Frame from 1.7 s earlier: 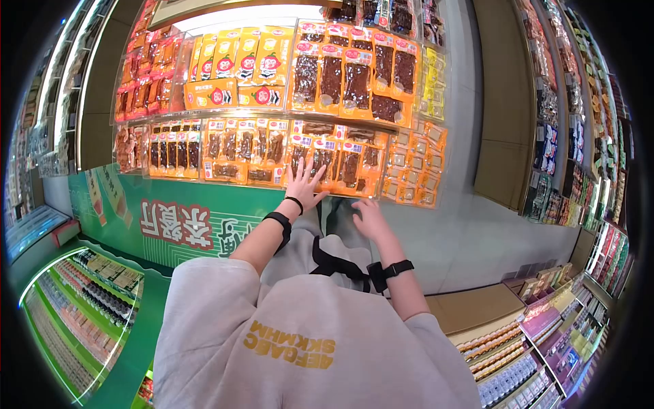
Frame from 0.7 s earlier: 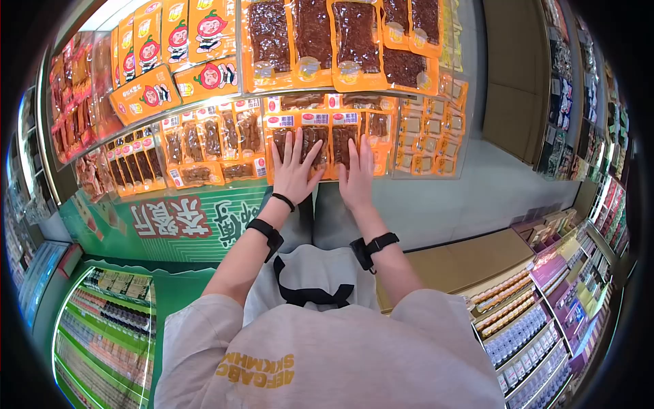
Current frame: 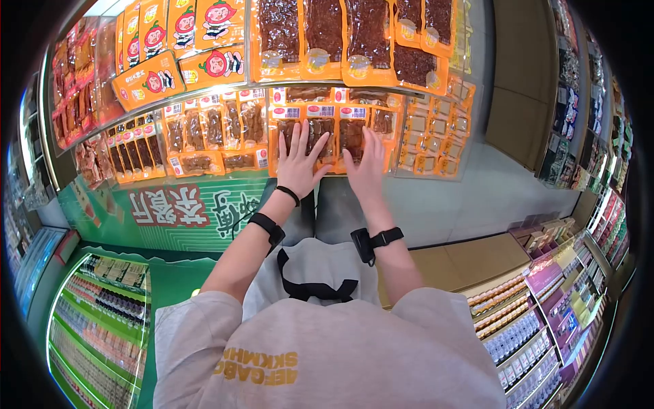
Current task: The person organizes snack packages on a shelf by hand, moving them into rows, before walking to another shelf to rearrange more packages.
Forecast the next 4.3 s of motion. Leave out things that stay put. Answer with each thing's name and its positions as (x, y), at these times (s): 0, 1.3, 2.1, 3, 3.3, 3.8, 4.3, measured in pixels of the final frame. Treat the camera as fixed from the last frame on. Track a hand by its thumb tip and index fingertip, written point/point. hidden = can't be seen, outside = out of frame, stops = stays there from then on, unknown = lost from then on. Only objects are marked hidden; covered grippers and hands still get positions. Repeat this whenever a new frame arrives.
orange-edged clear packet of brown snack: (382, 130) (380, 137) (406, 158) (378, 138) (383, 140) (371, 141) (371, 141)
left hand: (330, 166)/(328, 133) (343, 171)/(351, 143) (343, 170)/(347, 142) (352, 166)/(363, 143) (323, 150)/(316, 121) (315, 157)/(298, 126) (330, 173)/(309, 139)
right hand: (349, 151)/(367, 128) (389, 156)/(395, 144) (431, 172)/(437, 173) (382, 162)/(379, 138) (378, 161)/(376, 136) (357, 164)/(350, 141) (355, 184)/(355, 159)

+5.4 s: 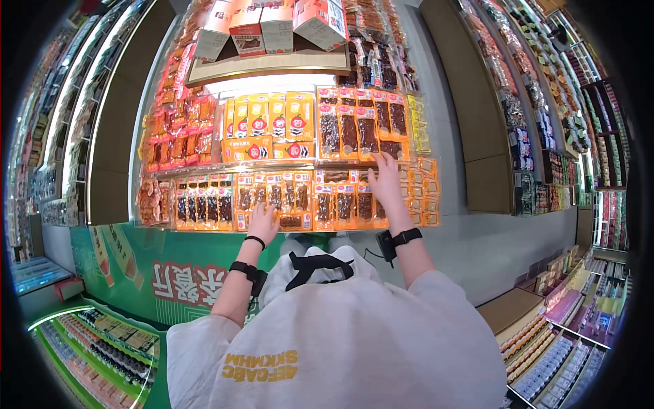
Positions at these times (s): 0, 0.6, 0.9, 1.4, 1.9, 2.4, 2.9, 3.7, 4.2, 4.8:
orange packet with cartoon chili: (247, 150) (247, 150) (247, 150) (247, 150) (244, 152) (244, 153) (275, 111) (235, 120) (223, 119) (230, 118)
left hand: (277, 221)/(273, 205) (282, 240)/(280, 232) (253, 257)/(247, 252) (208, 223)/(209, 217) (201, 243)/(201, 236) (198, 243)/(197, 237) (193, 246)/(192, 240) (193, 257)/(192, 253) (205, 161)/(205, 144) (232, 147)/(232, 123)
right hand: (371, 170)/(373, 158) (354, 168)/(362, 144) (358, 172)/(363, 143) (262, 146)/(263, 131) (260, 152)/(258, 142) (256, 153)/(258, 148) (278, 122)/(286, 122) (240, 129)/(243, 121) (229, 147)/(232, 129) (236, 146)/(235, 128)

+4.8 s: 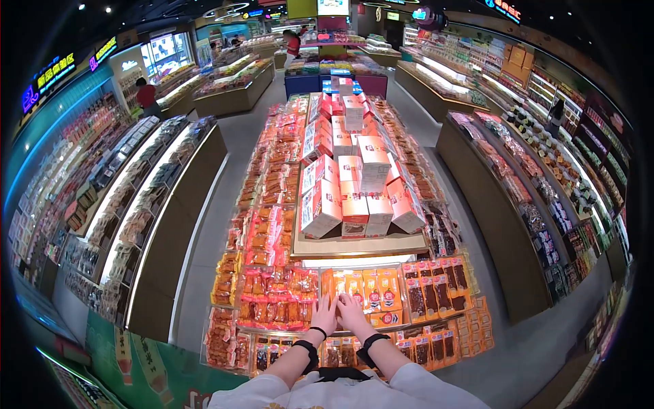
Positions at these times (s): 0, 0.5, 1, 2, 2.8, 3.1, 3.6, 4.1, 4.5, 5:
right hand: (338, 315)/(337, 300) (336, 315)/(337, 298) (336, 313)/(337, 299) (336, 311)/(336, 294) (345, 307)/(348, 300) (347, 304)/(350, 299) (345, 308)/(349, 292) (367, 305)/(372, 288) stops

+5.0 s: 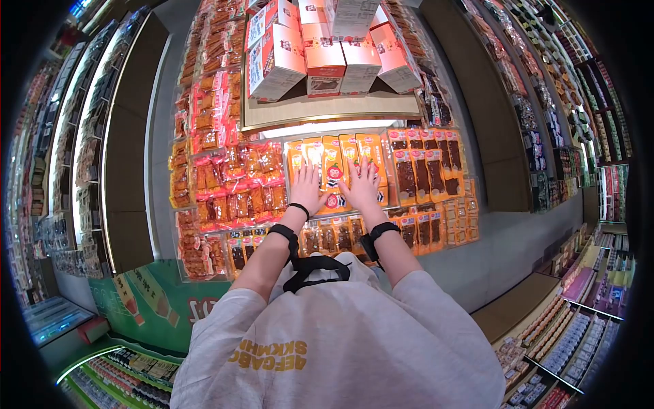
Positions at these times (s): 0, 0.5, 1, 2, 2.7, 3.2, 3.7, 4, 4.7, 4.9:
left hand: (326, 193)/(315, 167) (327, 195)/(312, 168) (327, 195)/(313, 165) (328, 198)/(331, 173) (330, 198)/(333, 173) (329, 198)/(333, 174) (336, 199)/(339, 175) (335, 200)/(337, 172) (325, 193)/(322, 169) (327, 194)/(320, 169)
right hand: (341, 183)/(350, 159) (337, 185)/(350, 159) (326, 187)/(330, 162) (346, 178)/(344, 161) (364, 175)/(368, 156) (359, 175)/(363, 156) stops

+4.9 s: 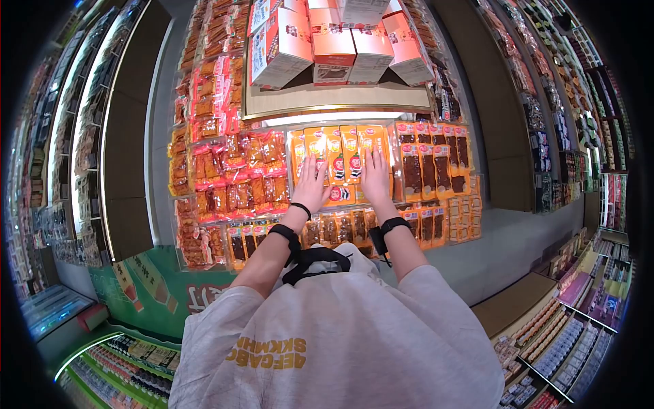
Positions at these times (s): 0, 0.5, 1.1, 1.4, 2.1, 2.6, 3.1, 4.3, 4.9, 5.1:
left hand: (330, 186)/(324, 161) (331, 188)/(325, 160) (332, 188)/(325, 162) (331, 189)/(326, 161) (334, 189)/(336, 166) (335, 190)/(337, 167) (332, 186)/(338, 166) (327, 263)/(328, 242) (335, 249)/(319, 229) (335, 247)/(326, 226)
right hand: (363, 167)/(368, 148) (365, 167)/(369, 148) (345, 177)/(340, 160) (346, 178)/(340, 160) (357, 171)/(356, 152) (364, 167)/(370, 149) (363, 163)/(372, 146) (348, 254)/(345, 239) (337, 245)/(337, 224) (341, 242)/(341, 224)

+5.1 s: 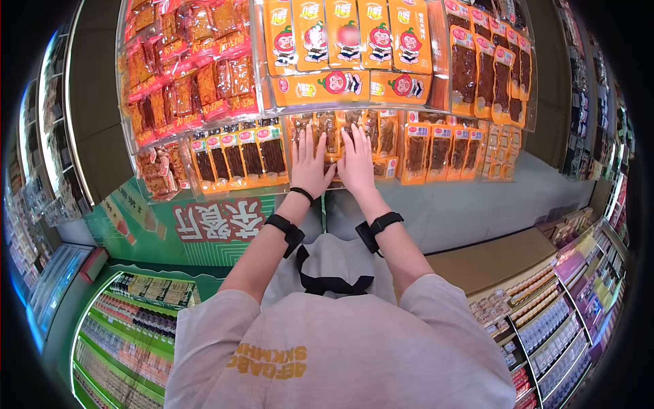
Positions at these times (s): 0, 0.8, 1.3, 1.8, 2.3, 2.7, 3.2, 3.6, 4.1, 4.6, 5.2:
left hand: (334, 164)/(322, 133) (352, 160)/(357, 130) (352, 150)/(355, 121) (361, 147)/(374, 127) (361, 153)/(369, 125) (349, 141)/(367, 117) (333, 200)/(339, 167) (306, 196)/(312, 179) (227, 192)/(218, 173) (142, 166)/(132, 148) (147, 74)/(132, 59)
right hand: (343, 157)/(344, 132) (368, 152)/(364, 131) (375, 139)/(388, 116) (385, 139)/(391, 119) (370, 147)/(385, 123) (385, 155)/(389, 136) (378, 166)/(371, 159) (374, 161)/(369, 155) (310, 175)/(307, 170) (199, 196)/(198, 185) (197, 163)/(199, 149)

